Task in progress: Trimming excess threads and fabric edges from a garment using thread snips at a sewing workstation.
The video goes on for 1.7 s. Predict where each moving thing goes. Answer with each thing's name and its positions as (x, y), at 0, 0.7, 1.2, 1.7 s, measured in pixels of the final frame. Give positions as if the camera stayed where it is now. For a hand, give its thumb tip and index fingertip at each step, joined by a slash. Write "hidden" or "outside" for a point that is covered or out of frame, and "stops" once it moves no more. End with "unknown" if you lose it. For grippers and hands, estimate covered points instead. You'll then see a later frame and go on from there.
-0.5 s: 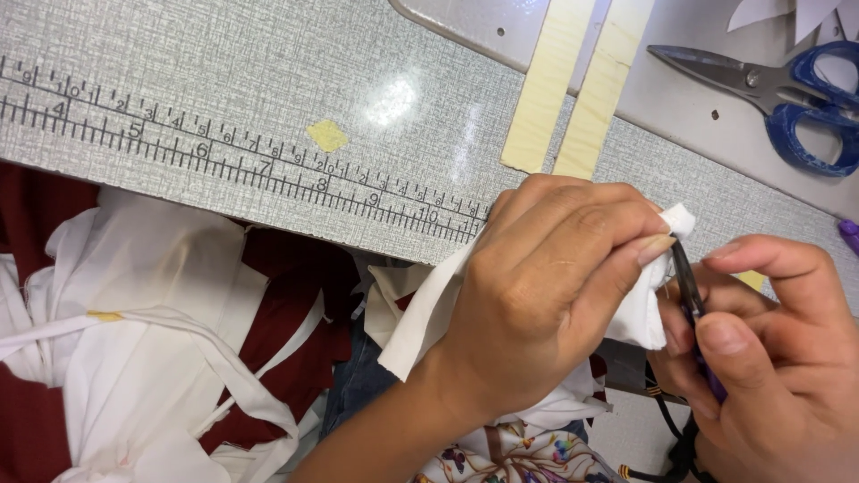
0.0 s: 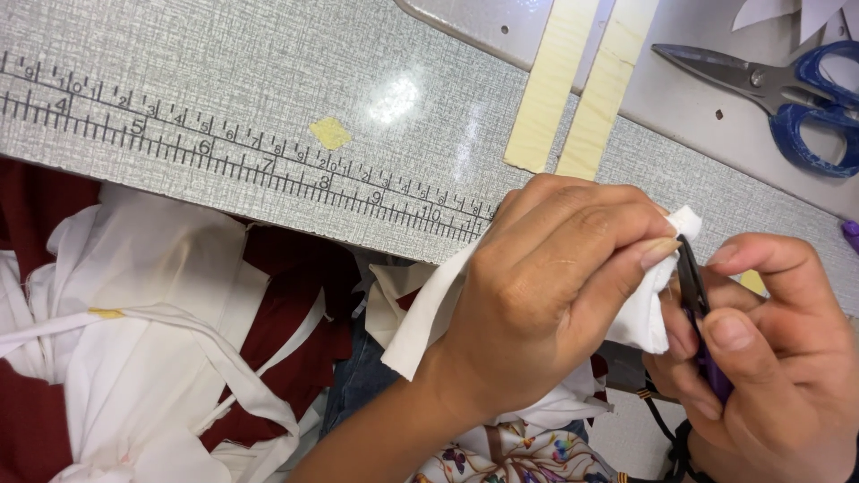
purple-handled thread snips: (698, 309) (703, 311) (720, 306) (711, 316)
left hand: (662, 238)/(663, 234) (666, 242)/(661, 236) (672, 249)/(671, 228) (678, 253)/(683, 245)
right hand: (723, 323)/(719, 268) (729, 325)/(730, 271) (757, 304)/(715, 259) (740, 322)/(727, 274)

